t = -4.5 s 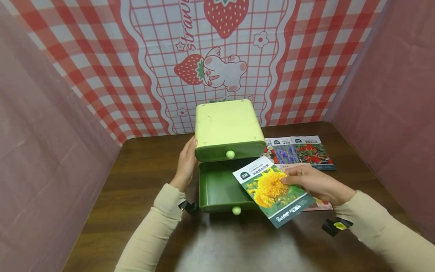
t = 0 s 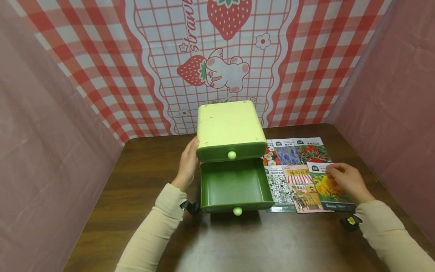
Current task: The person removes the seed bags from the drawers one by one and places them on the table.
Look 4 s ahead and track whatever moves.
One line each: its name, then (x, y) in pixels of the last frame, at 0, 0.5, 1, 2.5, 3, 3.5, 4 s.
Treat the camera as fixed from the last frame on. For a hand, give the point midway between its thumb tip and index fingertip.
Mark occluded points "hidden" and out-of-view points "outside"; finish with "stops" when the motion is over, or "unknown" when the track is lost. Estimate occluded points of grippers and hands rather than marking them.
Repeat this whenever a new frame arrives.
green drawer with round knob: (236, 193) (236, 193) (236, 193) (236, 193) (236, 193) (236, 187) (234, 178)
right hand: (331, 167) (302, 162) (269, 182) (239, 216) (238, 211) (237, 204) (235, 189)

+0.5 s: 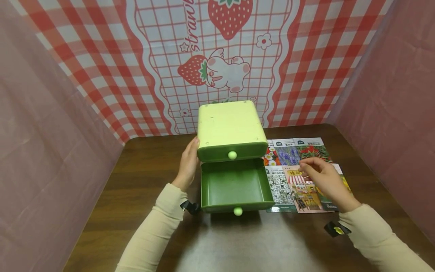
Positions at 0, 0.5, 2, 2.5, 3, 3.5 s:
green drawer with round knob: (237, 193) (237, 193) (237, 193) (237, 193) (236, 187) (235, 178)
right hand: (302, 163) (269, 182) (239, 216) (239, 211) (237, 204) (236, 189)

